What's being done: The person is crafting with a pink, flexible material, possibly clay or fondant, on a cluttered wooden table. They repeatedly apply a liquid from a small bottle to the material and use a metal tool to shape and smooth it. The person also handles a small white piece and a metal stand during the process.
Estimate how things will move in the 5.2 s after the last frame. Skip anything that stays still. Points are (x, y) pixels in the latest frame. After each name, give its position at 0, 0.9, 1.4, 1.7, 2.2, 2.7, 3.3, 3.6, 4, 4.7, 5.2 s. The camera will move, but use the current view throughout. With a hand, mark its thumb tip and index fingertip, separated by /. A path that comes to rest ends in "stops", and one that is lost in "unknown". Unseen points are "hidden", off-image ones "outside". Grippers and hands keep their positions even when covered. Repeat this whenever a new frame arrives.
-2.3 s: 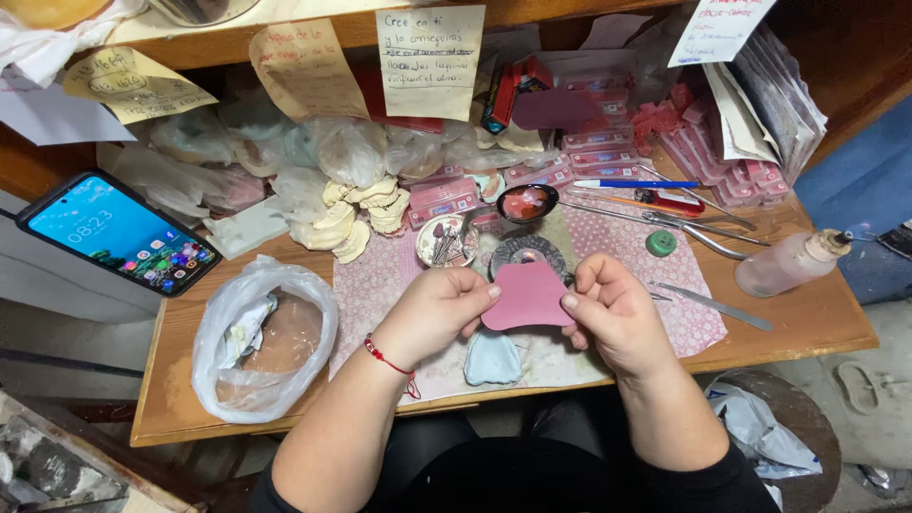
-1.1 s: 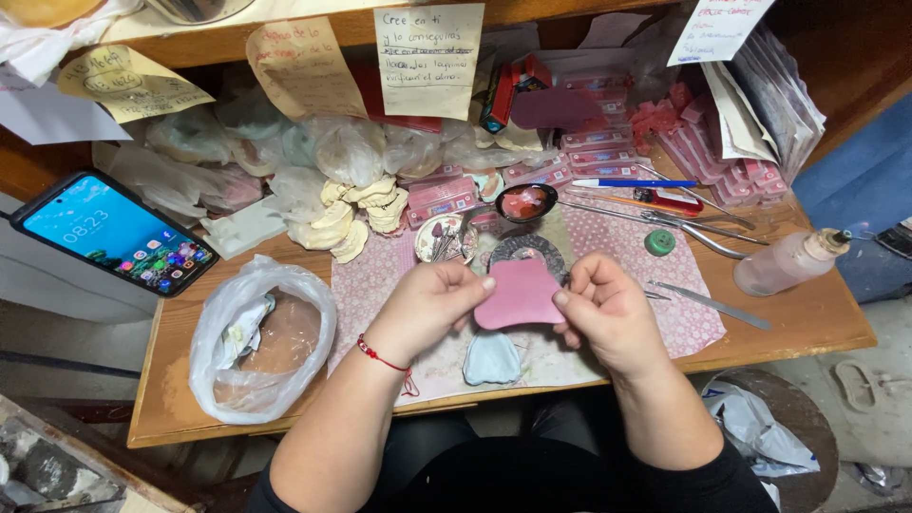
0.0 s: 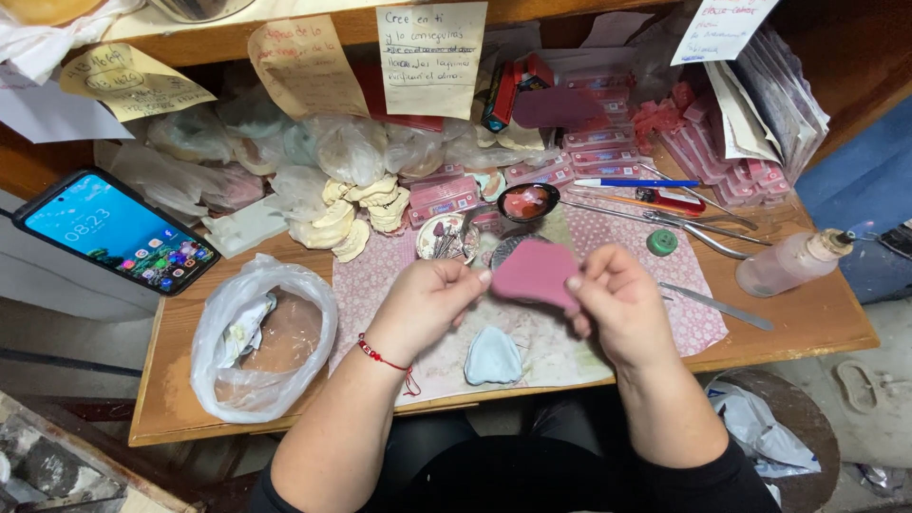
pink wax sheet: (536, 274) (521, 294) (526, 272) (527, 296) (543, 263) (559, 258) (501, 275) (500, 272) (518, 282) (550, 253) (564, 246)
left hand: (485, 281)/(483, 303) (492, 293)/(489, 309) (490, 280)/(491, 281) (481, 280)/(497, 270) (471, 266)/(470, 263) (470, 258)/(459, 278) (470, 260)/(471, 279) (469, 261)/(472, 278) (484, 271)/(483, 286) (482, 282)/(480, 279) (474, 270)/(463, 273)
right hand: (568, 279)/(587, 275) (551, 301)/(570, 293) (587, 273)/(588, 275) (564, 290)/(577, 272) (582, 262)/(600, 255) (595, 258)/(614, 254) (582, 270)/(601, 264) (577, 275)/(597, 270) (574, 279)/(593, 274) (586, 272)/(606, 260) (595, 268)/(616, 263)

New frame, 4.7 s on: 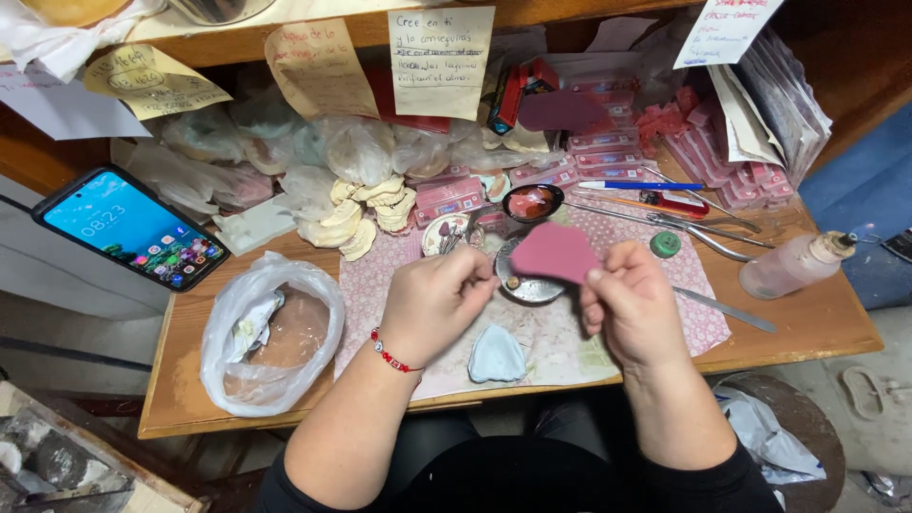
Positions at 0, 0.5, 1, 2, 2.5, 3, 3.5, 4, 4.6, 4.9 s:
pink wax sheet: (554, 254) (568, 247) (531, 277) (529, 255) (539, 281) (563, 258) (516, 301) (567, 280) (566, 247) (527, 253)
left hand: (487, 281)/(485, 278) (479, 270)/(468, 272) (494, 279)/(493, 299) (493, 277)/(493, 281) (488, 273)/(499, 276) (472, 267)/(472, 269) (506, 286)/(488, 281) (441, 241)/(454, 228) (475, 262)/(477, 257) (474, 263)/(479, 257)
right hand: (590, 273)/(610, 261) (599, 269)/(620, 265) (566, 294)/(588, 284) (590, 279)/(585, 278) (583, 275)/(585, 264) (604, 259)/(624, 250) (557, 310)/(562, 278) (620, 283)/(616, 279) (612, 268)/(612, 275) (573, 267)/(576, 279)

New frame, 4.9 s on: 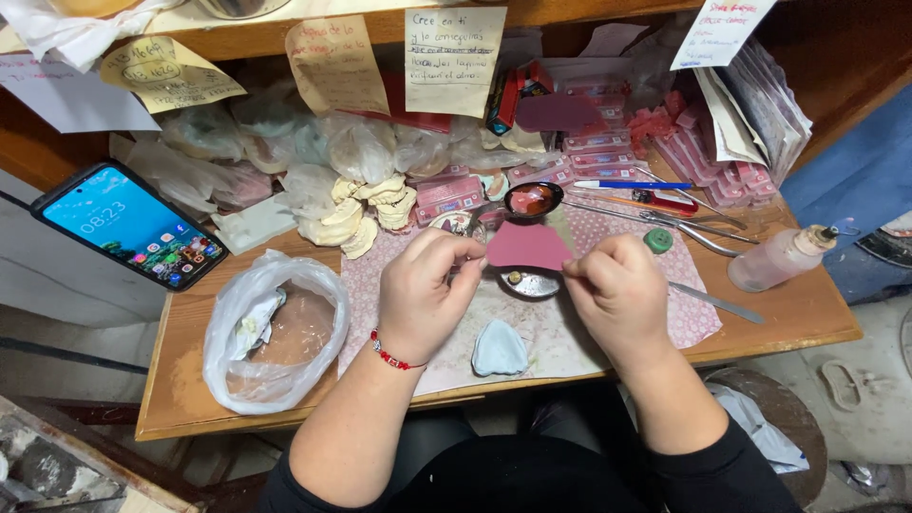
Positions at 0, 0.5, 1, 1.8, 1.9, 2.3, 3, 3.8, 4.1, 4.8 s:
pink wax sheet: (527, 248) (573, 262) (528, 282) (526, 298) (526, 282) (547, 258) (530, 269) (527, 320) (521, 302) (560, 242)
left hand: (477, 257)/(482, 251) (487, 266)/(483, 264) (515, 313)/(509, 319) (487, 296)/(493, 295) (485, 284)/(484, 277) (513, 245)/(502, 256) (492, 265)/(483, 269) (526, 304)/(520, 298) (510, 299)/(505, 292) (519, 252)/(511, 261)
right hand: (570, 262)/(574, 273) (602, 290)/(619, 291) (528, 338)/(543, 342) (563, 300)/(557, 299) (571, 281)/(566, 280) (596, 256)/(591, 258) (579, 268)/(574, 274) (542, 292)/(551, 248) (559, 323)/(559, 313) (603, 246)/(611, 255)

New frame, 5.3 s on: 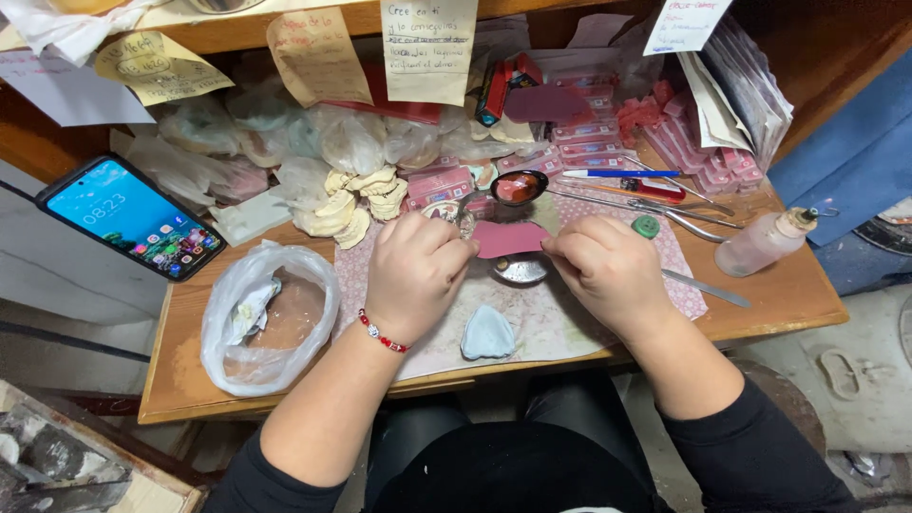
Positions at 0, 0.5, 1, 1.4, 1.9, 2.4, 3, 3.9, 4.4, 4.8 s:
pink wax sheet: (507, 238) (541, 267) (503, 251) (532, 256) (517, 248) (527, 230) (484, 293) (486, 323) stops
left hand: (469, 247)/(464, 256) (498, 259)/(496, 239) (463, 242)/(438, 237) (492, 249)/(468, 246) (481, 238)/(470, 209) (484, 243)/(491, 241) (437, 302)/(442, 299) (445, 335)/(443, 341) (456, 342)/(456, 342) (459, 346)/(458, 345)
right hand: (553, 244)/(552, 252) (585, 257)/(589, 236) (541, 234)/(564, 226) (568, 236)/(595, 227) (558, 248)/(573, 222) (572, 234)/(570, 233) (533, 300)/(531, 299) (526, 344)/(526, 346) (525, 336)/(513, 336) (514, 342)/(508, 338)

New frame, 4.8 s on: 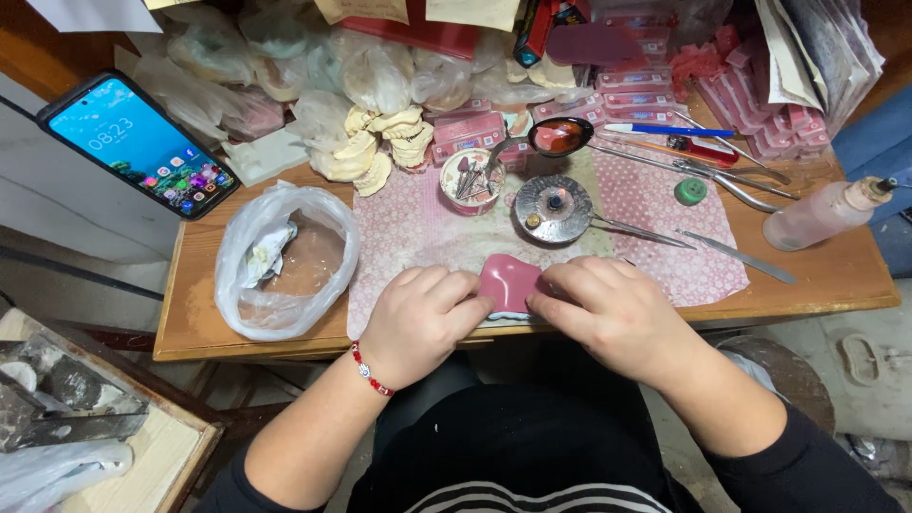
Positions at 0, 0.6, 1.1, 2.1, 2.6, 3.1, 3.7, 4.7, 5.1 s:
pink wax sheet: (509, 284) (500, 279) (498, 283) (563, 344) (559, 346) (559, 310) (547, 303) (539, 302) (535, 270)
pale blue dental cast: (507, 315) (498, 313) (491, 312) (548, 317) (546, 313) (537, 284) (547, 337) (541, 266) (528, 240)
translucent plastic torch bottle: (822, 215) (822, 215) (822, 215) (822, 215) (822, 215) (822, 215) (822, 215) (822, 215) (807, 236)
left hand: (485, 306)/(483, 305) (503, 323)/(499, 306) (502, 308)/(478, 291) (541, 323)/(546, 303) (540, 317)/(544, 302) (538, 320)/(557, 313) (551, 354)/(539, 315) (538, 295)/(538, 302) (514, 268)/(502, 279)
right hand: (545, 305)/(537, 301) (525, 308)/(515, 298) (524, 319)/(514, 309) (556, 327)/(551, 314) (549, 326)/(549, 313) (559, 296)/(564, 299) (555, 333)/(555, 318) (820, 246)/outside (752, 237)/(834, 220)

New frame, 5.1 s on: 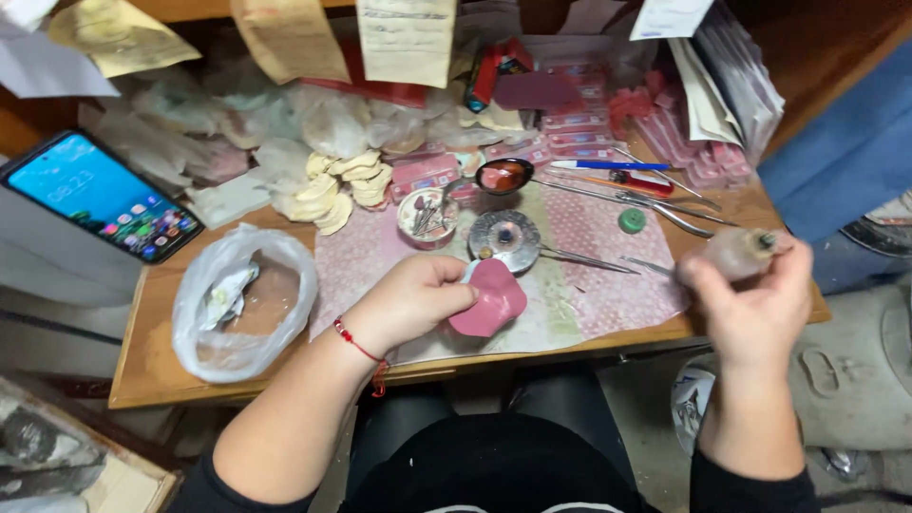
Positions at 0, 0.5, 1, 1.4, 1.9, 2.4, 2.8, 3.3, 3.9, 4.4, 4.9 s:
pink wax sheet: (489, 298) (490, 294) (483, 301) (476, 294) (471, 289) (479, 300) (490, 305) (492, 321) (492, 379) (498, 348) (491, 365)
pale blue dental cast: (472, 271) (475, 266) (470, 275) (459, 267) (451, 261) (464, 270) (475, 276) (478, 291) (496, 342) (504, 364) (493, 387)
translucent plastic torch bottle: (734, 256) (539, 315) (531, 314) (542, 334) (535, 346) (535, 313) (551, 315) (749, 253) stops
left hand: (469, 297)/(458, 308) (481, 289)/(471, 301) (476, 298)/(460, 310) (463, 295)/(462, 304) (453, 288)/(451, 301) (457, 294)/(461, 301) (479, 305)/(476, 313) (474, 313)/(470, 328) (487, 356)/(473, 354) (483, 356)/(499, 320) (490, 395)/(495, 358)
right hand: (688, 260)/(756, 241) (510, 336)/(547, 285) (503, 330)/(542, 284) (520, 348)/(552, 313) (517, 370)/(544, 326) (513, 328)/(546, 290) (526, 326)/(559, 288) (716, 254)/(768, 234) (534, 361)/(512, 335) (502, 374)/(503, 340) (506, 407)/(510, 359)

